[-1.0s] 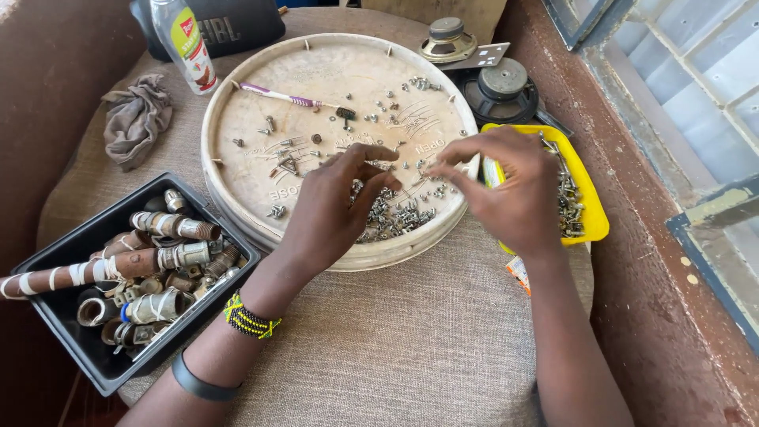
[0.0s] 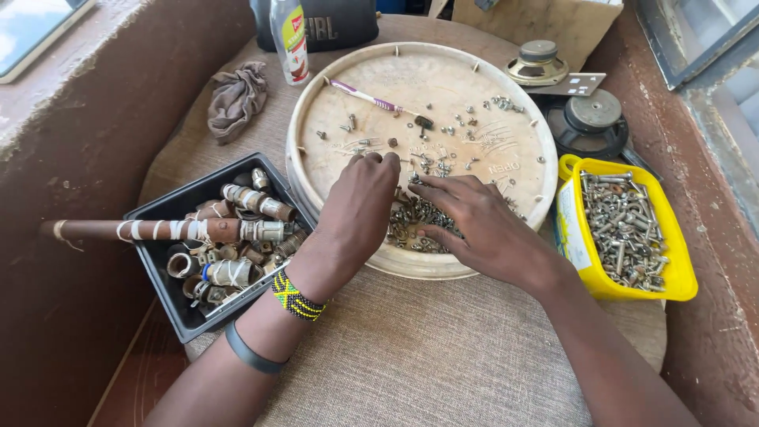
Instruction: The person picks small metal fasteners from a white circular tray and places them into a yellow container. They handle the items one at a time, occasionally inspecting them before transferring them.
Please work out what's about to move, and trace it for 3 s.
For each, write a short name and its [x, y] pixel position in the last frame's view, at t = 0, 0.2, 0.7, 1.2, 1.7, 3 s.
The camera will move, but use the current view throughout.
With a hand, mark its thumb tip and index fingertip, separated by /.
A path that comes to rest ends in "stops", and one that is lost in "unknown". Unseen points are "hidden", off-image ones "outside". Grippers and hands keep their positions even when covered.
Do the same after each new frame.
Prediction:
left hand: [358, 195]/[385, 185] [357, 196]/[382, 188] [369, 197]/[387, 191] [446, 165]/[466, 159] [446, 190]/[468, 181] [459, 177]/[448, 203]
right hand: [417, 232]/[413, 191] [418, 234]/[409, 205] [467, 219]/[455, 204] [476, 187]/[464, 175] [474, 187]/[460, 175] [466, 194]/[475, 174]

